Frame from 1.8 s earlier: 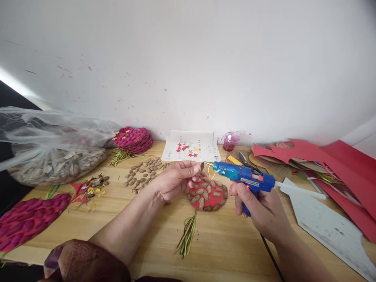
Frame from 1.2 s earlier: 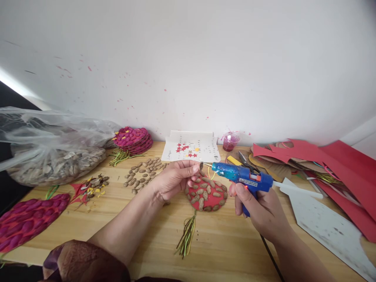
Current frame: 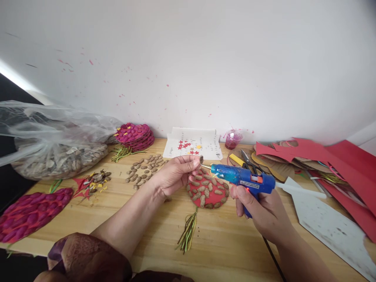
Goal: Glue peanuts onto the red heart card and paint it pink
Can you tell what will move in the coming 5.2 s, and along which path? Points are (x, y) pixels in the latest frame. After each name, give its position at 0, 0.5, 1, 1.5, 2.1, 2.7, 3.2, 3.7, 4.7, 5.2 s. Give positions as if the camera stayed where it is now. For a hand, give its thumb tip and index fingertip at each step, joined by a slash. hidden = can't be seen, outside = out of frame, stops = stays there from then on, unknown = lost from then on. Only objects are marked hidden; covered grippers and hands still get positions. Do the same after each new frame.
blue hot glue gun: (246, 178) (246, 177) (246, 177) (242, 166) (236, 167) stops
peanut shell: (201, 160) (201, 160) (201, 160) (210, 179) hidden hidden hidden hidden hidden hidden
left hand: (204, 163)/(197, 166) (204, 163)/(197, 167) (204, 163)/(197, 167) (216, 180)/(210, 179) (211, 195)/(215, 201) (211, 194)/(209, 200) (212, 194)/(210, 199) (211, 192)/(211, 195) (212, 193)/(211, 198) (214, 194)/(213, 198)
right hand: (236, 186)/(238, 199) (237, 184)/(239, 200) (236, 184)/(238, 200) (237, 168)/(234, 182) (229, 169)/(228, 180) stops

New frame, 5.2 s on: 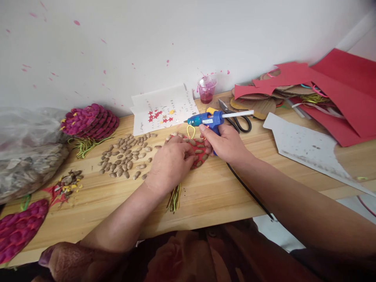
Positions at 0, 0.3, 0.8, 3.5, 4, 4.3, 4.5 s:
blue hot glue gun: (207, 120) (208, 120) (208, 120) (215, 112) stops
left hand: (194, 155)/(195, 159) (192, 153)/(194, 157) (183, 169)/(202, 161) unknown
right hand: (199, 125)/(203, 136) (199, 125)/(203, 136) (199, 125)/(203, 136) (204, 116)/(209, 128) stops

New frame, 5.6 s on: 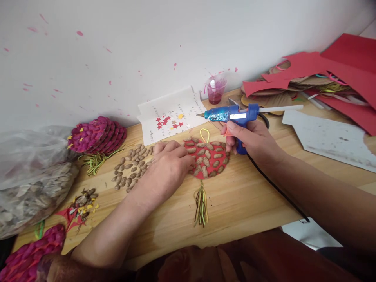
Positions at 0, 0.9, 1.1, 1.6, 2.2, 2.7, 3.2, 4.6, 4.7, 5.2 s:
blue hot glue gun: (234, 116) (234, 132) (233, 135) (232, 137) (231, 138) (232, 137) (231, 138) (229, 139) (226, 140) (227, 128)
left hand: (197, 165)/(195, 167) (179, 141)/(178, 144) (180, 140)/(178, 143) (180, 142)/(179, 146) (181, 141)/(180, 146) (180, 142)/(180, 145) (178, 140)/(177, 142) (176, 139)/(176, 141) (176, 140)/(175, 140) (189, 161)/(196, 164)
right hand: (224, 121)/(225, 135) (230, 143)/(226, 157) (226, 147)/(226, 160) (224, 148)/(226, 162) (224, 148)/(226, 163) (224, 147)/(226, 162) (225, 148)/(226, 163) (223, 152)/(225, 163) (221, 150)/(224, 160) (220, 136)/(221, 148)

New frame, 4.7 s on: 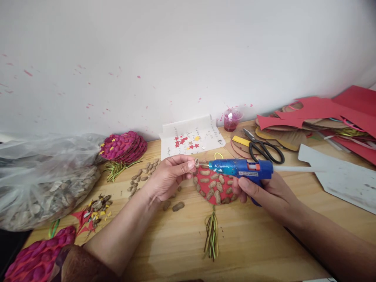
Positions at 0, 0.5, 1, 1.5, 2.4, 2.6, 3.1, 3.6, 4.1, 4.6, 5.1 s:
blue hot glue gun: (243, 169) (244, 158) (237, 163) (233, 164) stops
left hand: (197, 163)/(194, 162) (204, 183)/(210, 187) (206, 184)/(209, 190) (205, 188)/(212, 189) (204, 187)/(212, 190) (203, 186)/(209, 189) (197, 183)/(207, 185) (202, 187)/(208, 186) (205, 186)/(212, 185) (191, 178)/(206, 179) (192, 190)/(210, 186)
right hand: (238, 178)/(240, 188) (237, 164)/(237, 175) (231, 171)/(228, 182) (228, 172)/(227, 185) (227, 171)/(227, 186) (228, 172)/(227, 184) (228, 172)/(226, 184) (228, 171)/(228, 186) (227, 172)/(226, 186) stops

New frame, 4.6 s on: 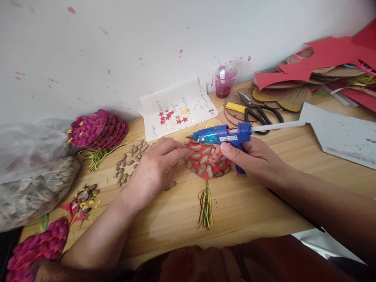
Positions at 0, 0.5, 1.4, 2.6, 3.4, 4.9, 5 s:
blue hot glue gun: (225, 136) (225, 135) (224, 135) (224, 133) (227, 132) (241, 123) (245, 120)
left hand: (179, 157)/(196, 155) (182, 169)/(201, 162) (194, 174)/(198, 170) (179, 158)/(198, 154) (186, 160)/(195, 159) (193, 153)/(196, 155) (191, 151)/(195, 151)
right hand: (219, 145)/(218, 160) (220, 145)/(218, 159) (219, 145)/(217, 156) (218, 143)/(215, 154) (221, 139)/(220, 157) (232, 128)/(227, 146) (238, 126)/(229, 146)

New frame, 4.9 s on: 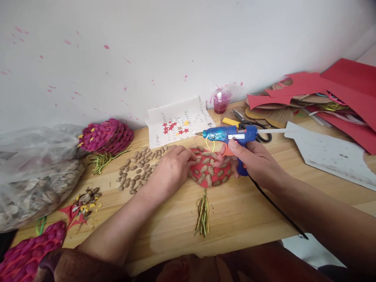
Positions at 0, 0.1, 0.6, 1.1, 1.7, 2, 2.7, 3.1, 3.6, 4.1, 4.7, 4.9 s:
blue hot glue gun: (233, 136) (236, 133) (234, 147) (233, 150) (233, 150) (233, 149) (233, 148) (233, 148) (233, 148) (229, 155) stops
peanut shell: hidden (197, 157) (185, 150) (186, 152) (186, 153) (186, 152) (185, 152) (185, 151) (183, 149) stops
left hand: (193, 160)/(195, 163) (191, 158)/(194, 159) (186, 152)/(185, 157) (187, 152)/(187, 156) (187, 153)/(187, 155) (187, 152)/(188, 154) (186, 153)/(187, 155) (185, 152)/(187, 154) (184, 150)/(184, 155) stops
right hand: (226, 140)/(222, 155) (230, 138)/(224, 154) (228, 156)/(225, 168) (226, 160)/(226, 174) (226, 162)/(225, 173) (226, 161)/(225, 172) (228, 159)/(228, 172) (226, 160)/(226, 171) (226, 161)/(226, 172) (222, 166)/(226, 180) stops

